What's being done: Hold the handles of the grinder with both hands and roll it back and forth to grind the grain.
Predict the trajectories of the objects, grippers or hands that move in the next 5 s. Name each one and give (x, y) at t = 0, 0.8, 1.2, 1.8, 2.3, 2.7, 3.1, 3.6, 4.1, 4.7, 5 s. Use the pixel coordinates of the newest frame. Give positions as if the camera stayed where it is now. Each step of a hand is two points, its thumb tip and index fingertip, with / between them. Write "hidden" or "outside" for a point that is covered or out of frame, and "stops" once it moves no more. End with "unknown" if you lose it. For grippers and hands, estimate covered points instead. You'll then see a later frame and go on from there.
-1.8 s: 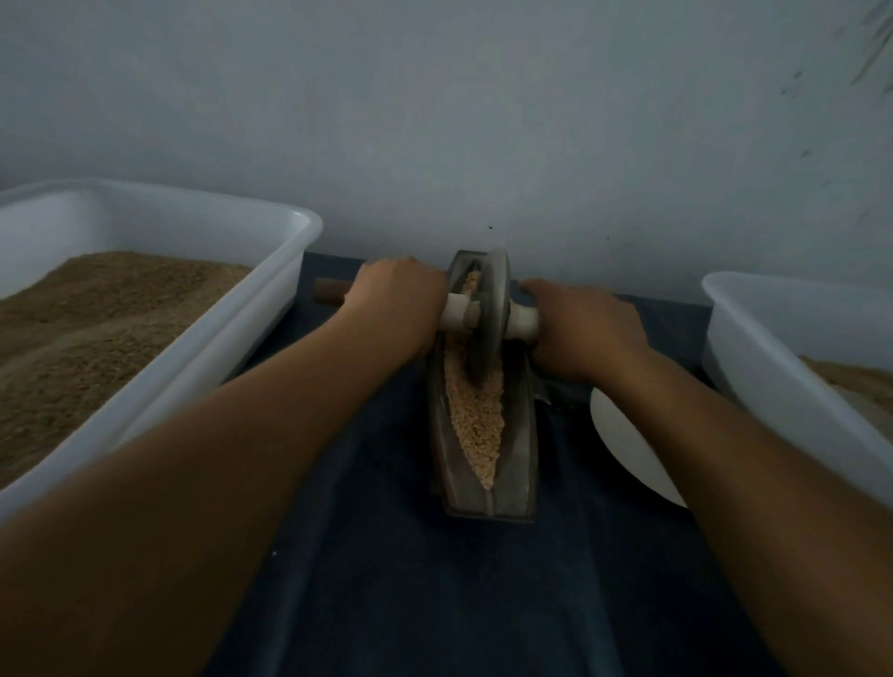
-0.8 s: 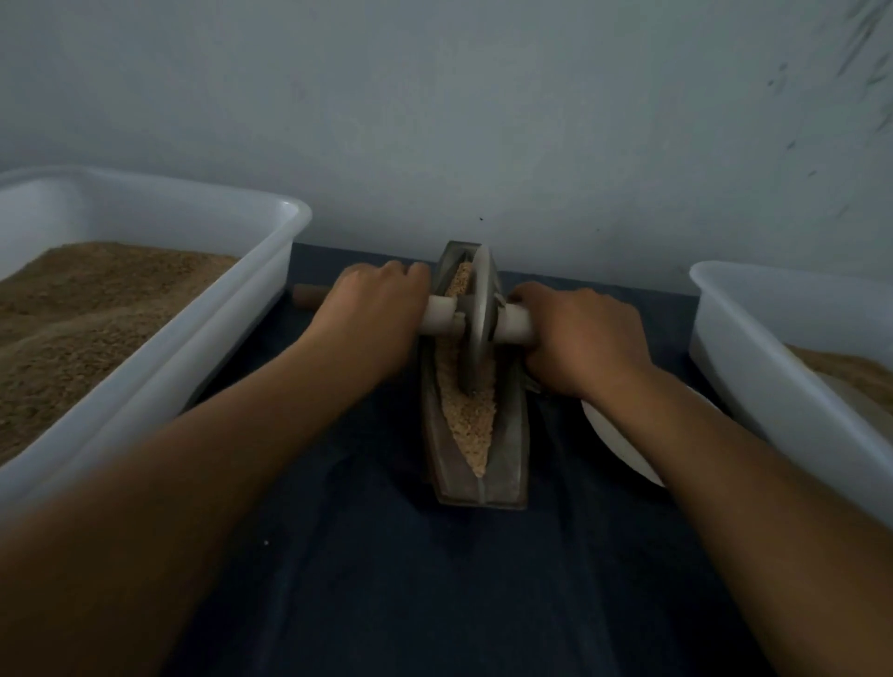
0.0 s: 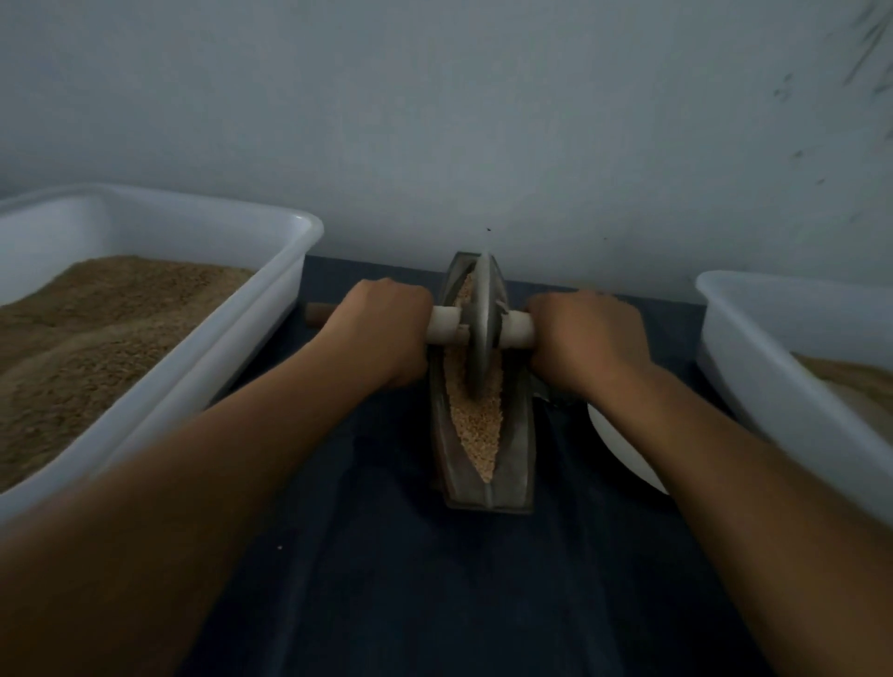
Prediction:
metal grinding wheel with wooden handles: (483, 327) (487, 334) (485, 305) (495, 361) (489, 327) (481, 308) (491, 342) (487, 347) (491, 300) (489, 352) (485, 352)
left hand: (414, 345)/(415, 321) (417, 345)/(419, 309) (416, 318)/(419, 285) (423, 378)/(428, 338) (417, 348)/(422, 301) (417, 324)/(418, 290) (418, 355)/(418, 316) (421, 366)/(420, 331) (419, 310)/(421, 274) (414, 364)/(406, 334) (406, 380)/(402, 344)
right hand: (532, 344)/(536, 327) (532, 356)/(539, 333) (525, 333)/(528, 311) (544, 390)/(555, 364) (538, 350)/(536, 330) (535, 326)/(533, 307) (534, 364)/(541, 342) (536, 368)/(544, 346) (524, 329)/(535, 312) (539, 377)/(546, 353) (541, 366)/(550, 350)

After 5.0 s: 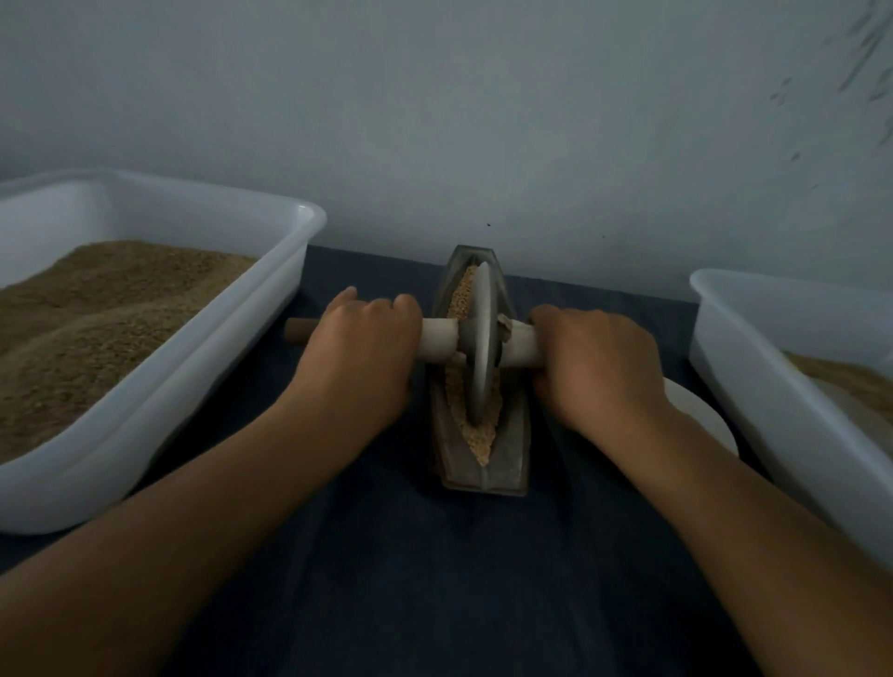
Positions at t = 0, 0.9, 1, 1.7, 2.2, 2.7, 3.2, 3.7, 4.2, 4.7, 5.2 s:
metal grinding wheel with wooden handles: (483, 342) (484, 320) (486, 328) (483, 312) (483, 313) (489, 346) (483, 307) (484, 316) (491, 349) (487, 303) (484, 313)
left hand: (405, 367)/(402, 332) (410, 334)/(408, 307) (416, 339)/(413, 310) (412, 314)/(410, 295) (414, 323)/(411, 300) (412, 362)/(409, 320) (419, 326)/(415, 291) (419, 333)/(411, 298) (422, 359)/(411, 327) (417, 309)/(417, 279) (414, 327)/(412, 294)
right hand: (537, 357)/(546, 342) (528, 344)/(530, 328) (528, 356)/(530, 336) (525, 337)/(526, 313) (529, 345)/(533, 322) (537, 375)/(555, 355) (522, 326)/(521, 307) (529, 336)/(528, 321) (535, 369)/(533, 345) (524, 327)/(526, 305) (529, 340)/(529, 319)

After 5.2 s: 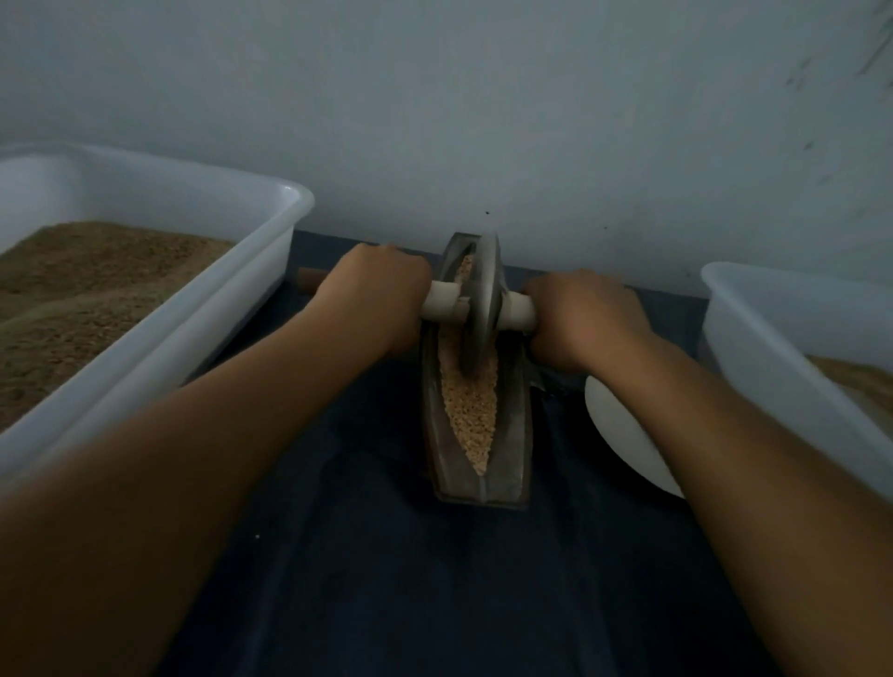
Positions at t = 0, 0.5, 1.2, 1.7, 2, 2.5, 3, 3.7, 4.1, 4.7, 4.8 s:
metal grinding wheel with wooden handles: (483, 306) (492, 345) (476, 284) (488, 326) (486, 345) (482, 300) (486, 296) (487, 342) (484, 303) (487, 318) (487, 328)
left hand: (408, 319)/(406, 284) (415, 359)/(416, 323) (409, 299)/(415, 261) (407, 336)/(408, 300) (393, 375)/(398, 332) (405, 298)/(411, 274) (413, 290)/(413, 270) (403, 342)/(413, 315) (405, 292)/(409, 283) (410, 312)/(414, 294) (410, 318)/(415, 298)
right hand: (530, 334)/(530, 312) (541, 381)/(551, 353) (518, 308)/(522, 290) (529, 357)/(533, 333) (539, 373)/(549, 351) (526, 323)/(530, 306) (528, 321)/(531, 307) (532, 364)/(543, 346) (527, 327)/(535, 310) (530, 343)/(546, 323) (530, 355)/(547, 339)

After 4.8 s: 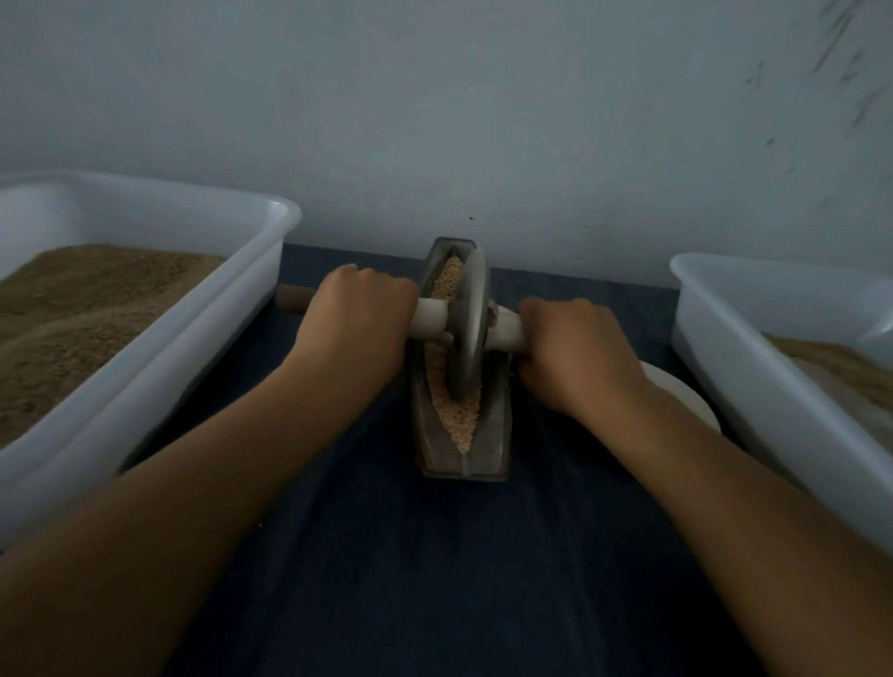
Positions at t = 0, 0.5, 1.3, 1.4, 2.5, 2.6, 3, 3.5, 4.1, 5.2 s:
metal grinding wheel with wooden handles: (470, 325) (468, 334) (467, 288) (468, 299) (463, 291) (459, 284) (462, 304) (463, 343) (464, 292) (473, 335)
left hand: (397, 320)/(400, 301) (391, 347)/(391, 321) (399, 300)/(394, 274) (400, 308)/(397, 281) (399, 297)/(403, 276) (399, 297)/(403, 274) (393, 316)/(394, 290) (388, 371)/(384, 335) (397, 301)/(399, 274) (392, 371)/(407, 310)
right hand: (512, 349)/(527, 333) (522, 360)/(536, 345) (504, 307)/(509, 293) (511, 322)/(513, 308) (507, 305)/(508, 291) (505, 296)/(503, 283) (511, 320)/(512, 309) (532, 365)/(536, 349) (508, 304)/(509, 294) (517, 353)/(528, 345)

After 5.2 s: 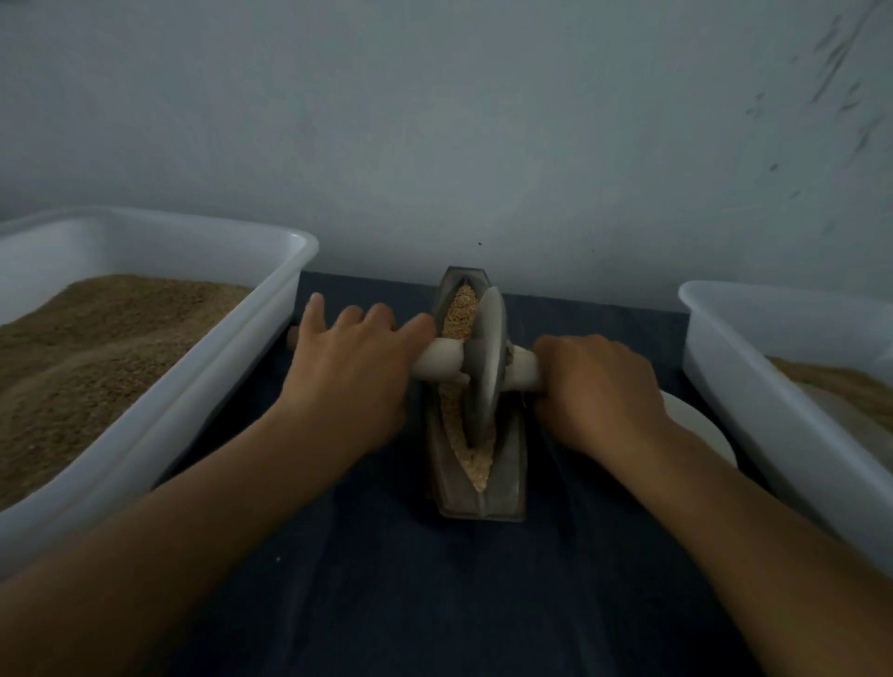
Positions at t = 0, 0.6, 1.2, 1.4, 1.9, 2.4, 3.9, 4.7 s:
metal grinding wheel with wooden handles: (486, 364) (480, 311) (475, 372) (482, 377) (477, 320) (474, 334) (478, 327) (474, 352)
left hand: (406, 401)/(421, 340) (409, 319)/(409, 288) (401, 401)/(395, 368) (404, 406)/(400, 364) (404, 324)/(404, 297) (408, 354)/(405, 323) (404, 326)/(403, 310) (400, 361)/(396, 333)
right hand: (529, 382)/(540, 374) (512, 336)/(521, 322) (534, 386)/(537, 374) (539, 398)/(547, 386) (515, 337)/(514, 326) (521, 349)/(521, 335) (519, 347)/(518, 332) (526, 367)/(531, 348)

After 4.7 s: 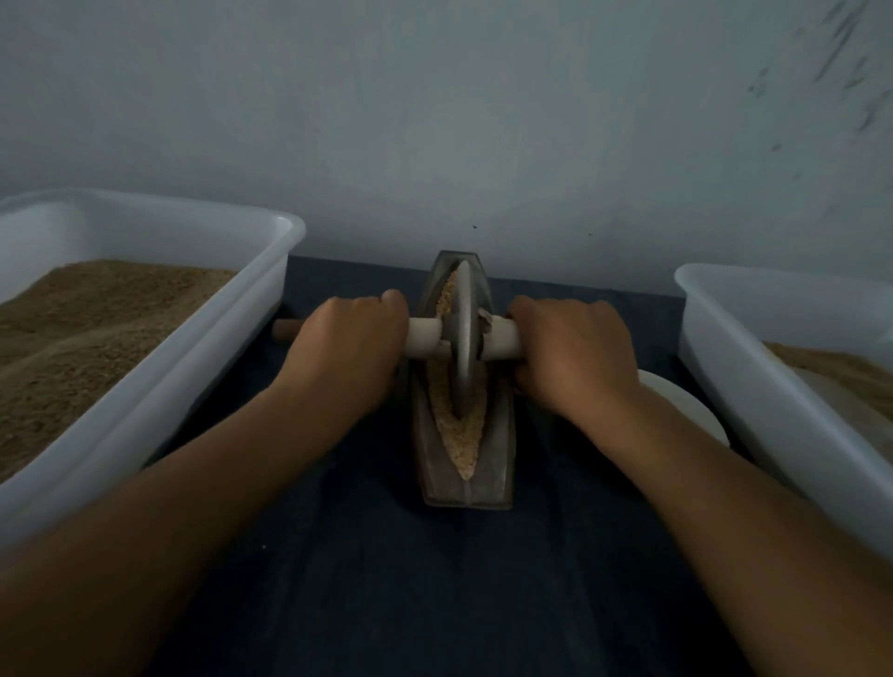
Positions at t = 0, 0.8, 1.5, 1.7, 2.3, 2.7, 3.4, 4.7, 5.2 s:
metal grinding wheel with wooden handles: (465, 338) (467, 324) (470, 341) (469, 318) (466, 319) (469, 358) (470, 306) (466, 331) (465, 305)
left hand: (389, 348)/(385, 319) (392, 335)/(391, 305) (390, 352)/(389, 324) (394, 333)/(391, 311) (398, 339)/(396, 315) (394, 384)/(393, 343) (399, 312)/(395, 278) (394, 339)/(392, 310) (403, 314)/(400, 289)
right hand: (518, 353)/(523, 334) (516, 344)/(515, 324) (517, 361)/(520, 335) (508, 327)/(507, 310) (514, 329)/(513, 318) (533, 382)/(532, 357) (509, 327)/(510, 309) (517, 351)/(520, 333) (508, 319)/(510, 307)

